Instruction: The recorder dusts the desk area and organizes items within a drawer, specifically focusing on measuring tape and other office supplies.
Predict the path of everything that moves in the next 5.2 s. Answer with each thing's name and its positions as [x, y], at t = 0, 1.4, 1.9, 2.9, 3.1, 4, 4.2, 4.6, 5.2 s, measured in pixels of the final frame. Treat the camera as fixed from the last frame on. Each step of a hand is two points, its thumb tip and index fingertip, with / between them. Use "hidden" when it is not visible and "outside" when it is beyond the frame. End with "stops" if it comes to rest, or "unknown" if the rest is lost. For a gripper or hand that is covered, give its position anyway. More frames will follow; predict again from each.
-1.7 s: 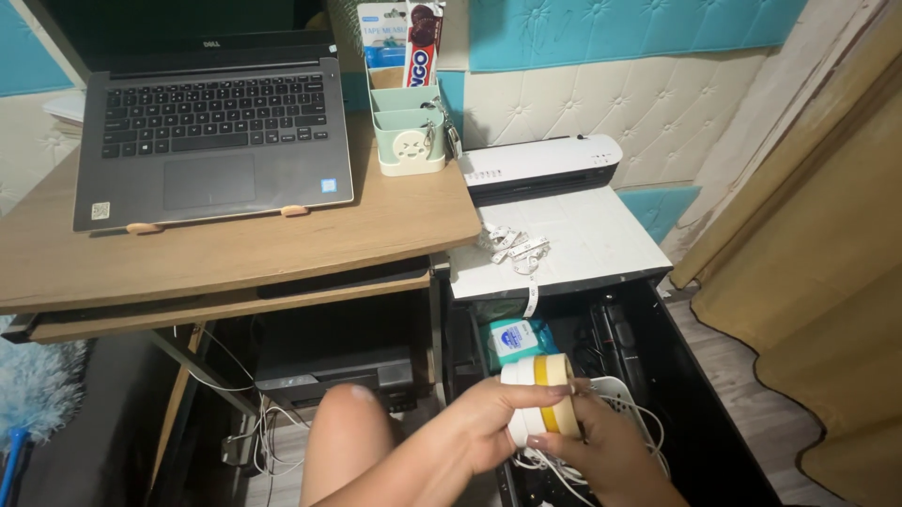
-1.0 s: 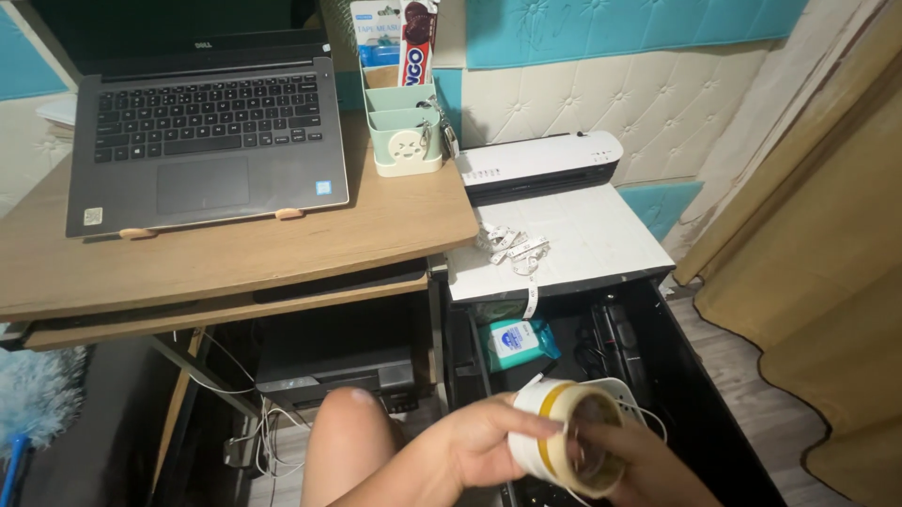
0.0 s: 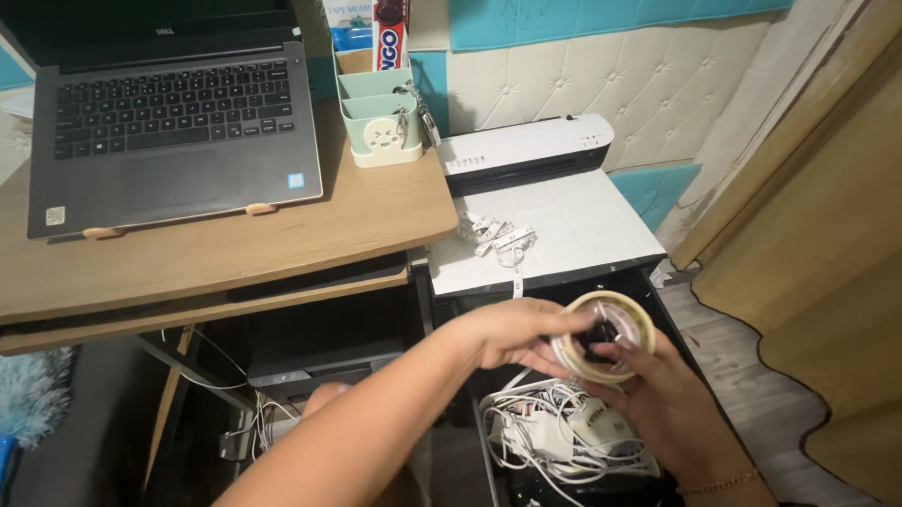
stack of tape rolls: [603, 338] [558, 332] [521, 335] [521, 354] [518, 354] hidden hidden hidden hidden
left hand: [587, 315]/[589, 338] [512, 310]/[509, 310] [508, 296]/[508, 281] [502, 347]/[504, 338] [500, 346]/[505, 342] [507, 353]/[497, 328] [508, 348]/[498, 315] [508, 344]/[508, 312] [508, 350]/[507, 320]
right hand: [625, 341]/[603, 324] [570, 327]/[575, 312] [527, 325]/[519, 318] [526, 346]/[544, 337] [531, 347]/[537, 339] [507, 333]/[493, 339] [517, 337]/[502, 339] [548, 365]/[544, 368] [536, 413]/[536, 413]

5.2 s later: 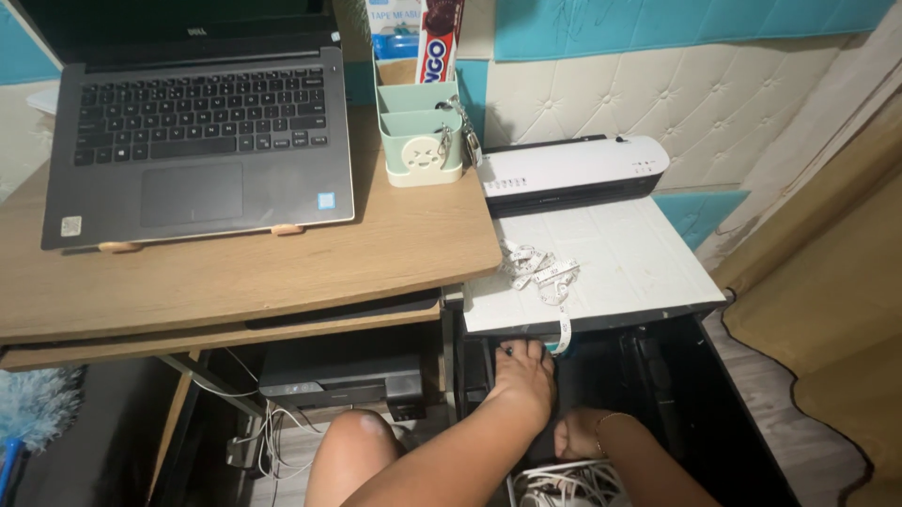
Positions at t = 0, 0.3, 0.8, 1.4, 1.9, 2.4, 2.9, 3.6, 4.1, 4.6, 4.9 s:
black and white pen: hidden [556, 453] [644, 246] outside outside hidden hidden hidden hidden hidden hidden
bundle of white cables and chargers: [567, 487] [567, 487] [567, 487] [567, 487] [567, 487] [567, 487] [567, 487] [567, 487] [610, 491] stops
left hand: [541, 388]/[539, 352] [541, 386]/[545, 352] [595, 326]/[579, 311] [453, 104]/[394, 34] [478, 137]/[437, 103] [451, 89]/[427, 88] [444, 111]/[399, 57] [594, 297]/[630, 223] [624, 444]/[633, 427] [619, 480]/[631, 448] [615, 504]/[626, 471]
right hand: [566, 457]/[565, 456] [576, 457]/[575, 443] [675, 275]/[683, 259] outside outside outside outside [709, 293]/[701, 279] [673, 475]/[662, 455] [652, 462]/[656, 478] [663, 485]/[662, 482]

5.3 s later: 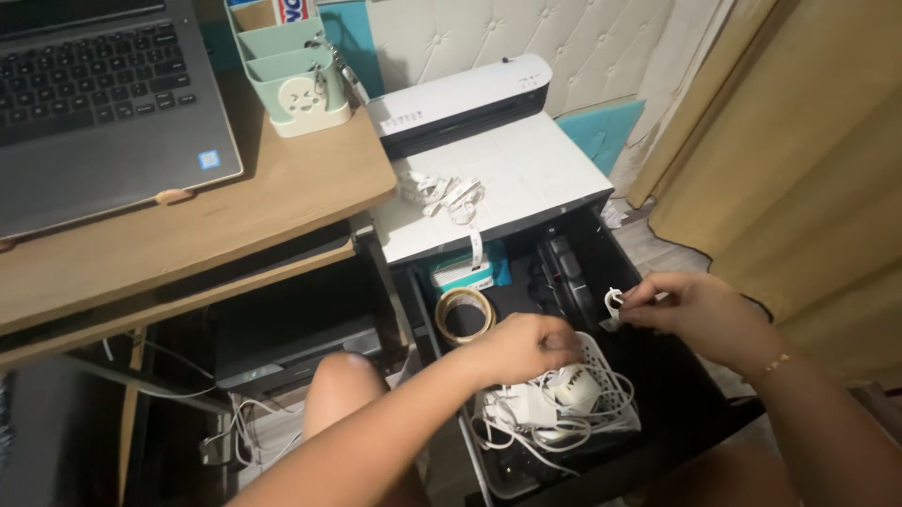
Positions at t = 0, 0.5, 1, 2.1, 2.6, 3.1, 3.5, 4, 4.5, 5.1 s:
small white adapter: [613, 308] [598, 289] [510, 285] hidden hidden hidden [467, 334] stops
bundle of white cables and chargers: [550, 404] [535, 395] [535, 395] [535, 395] [535, 395] [524, 418] [527, 420] [539, 398] [531, 396] [558, 406]
left hand: [579, 359]/[574, 349] [588, 276]/[593, 275] [473, 252]/[477, 252] [448, 268]/[452, 270] [498, 274]/[500, 275] [536, 329]/[536, 327] [518, 430]/[530, 383] [516, 387]/[517, 372] [520, 367]/[515, 355] [535, 419]/[556, 352]
right hand: [630, 318]/[630, 317] [607, 302]/[604, 277] [507, 297]/[510, 274] [442, 298]/[429, 274] [502, 306]/[498, 300] [534, 428]/[516, 393] [546, 427]/[552, 416] [560, 458]/[550, 443] [578, 454]/[560, 451] [644, 387]/[607, 349]

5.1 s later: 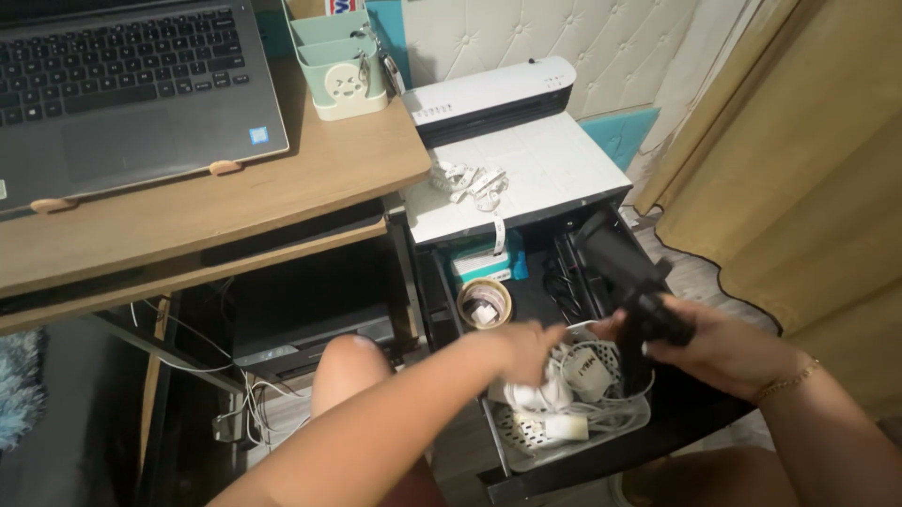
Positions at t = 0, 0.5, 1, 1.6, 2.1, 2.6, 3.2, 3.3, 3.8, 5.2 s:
bundle of white cables and chargers: [567, 380] [570, 414] [545, 370] [557, 396] [556, 385] [564, 394] [561, 390] [566, 397] [551, 370] [531, 350]
black phone holder clamp: [630, 282] [669, 244] [625, 272] [612, 275] [620, 295] [620, 295] [620, 295] [620, 295] [620, 295] hidden
white measuring tape: [471, 184] [471, 184] [471, 184] [471, 184] [471, 184] [471, 184] [471, 184] [471, 184] [471, 184] [539, 240]
left hand: [544, 393]/[565, 333] [581, 418]/[581, 394] [608, 420]/[617, 415] [589, 398]/[602, 396] [615, 416]/[616, 393] [606, 381]/[600, 376] [550, 344]/[558, 330] [544, 366]/[544, 351] [542, 405]/[537, 394] [541, 230]/[521, 224]
right hand: [648, 357]/[615, 323] [659, 303]/[661, 286] [621, 317]/[634, 298] [628, 305]/[630, 291] [653, 387]/[652, 375] [657, 426]/[660, 417] [602, 407]/[604, 395] [606, 407]/[611, 394] [582, 432]/[569, 367] [537, 253]/[533, 222]

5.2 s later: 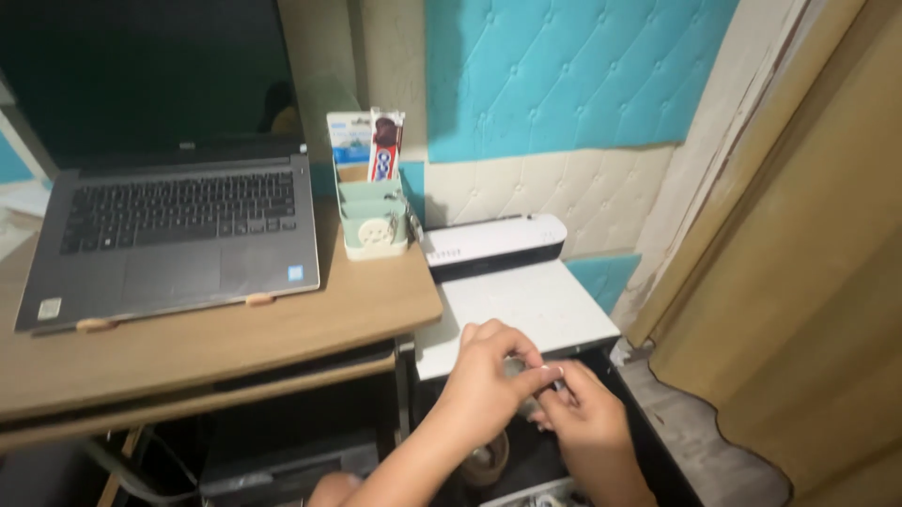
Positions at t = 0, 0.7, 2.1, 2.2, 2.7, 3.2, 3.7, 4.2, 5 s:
white measuring tape: [543, 380] [556, 373] [546, 367] [560, 340] [532, 360] [532, 331] [562, 362] [586, 377] [544, 400]
left hand: [547, 378]/[530, 371] [573, 344]/[563, 344] [554, 348]/[555, 366] [542, 346]/[541, 366] [520, 343]/[531, 355] [531, 329]/[553, 326] [550, 370]/[569, 353] [571, 399]/[579, 415] [551, 392]/[560, 415]
right hand: [543, 395]/[538, 364] [578, 348]/[570, 339] [577, 354]/[561, 298] [631, 312]/[608, 283] [596, 378]/[587, 301] [547, 375]/[529, 378] [579, 386]/[563, 399] [624, 341]/[584, 336] [570, 414]/[550, 365]

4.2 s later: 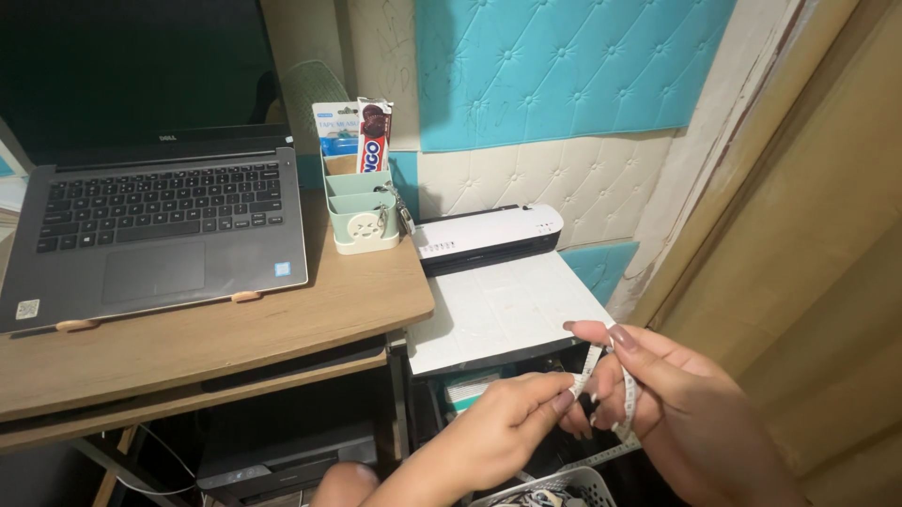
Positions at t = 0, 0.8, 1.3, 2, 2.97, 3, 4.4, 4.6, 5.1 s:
white measuring tape: [586, 373] [543, 397] [543, 400] [556, 396] [565, 390] [564, 390] [556, 387] [557, 387] [560, 394]
left hand: [571, 399]/[580, 415] [550, 390]/[560, 414] [547, 386]/[547, 397] [555, 396]/[558, 395] [562, 406]/[566, 398] [560, 404]/[563, 398] [551, 394]/[555, 388] [553, 394]/[554, 387] [559, 394]/[566, 390]
right hand: [625, 339]/[584, 333] [570, 414]/[550, 363] [554, 410]/[543, 365] [559, 393]/[557, 370] [581, 389]/[578, 355] [578, 391]/[576, 359] [582, 395]/[569, 377] [573, 395]/[564, 381] [574, 382]/[571, 376]

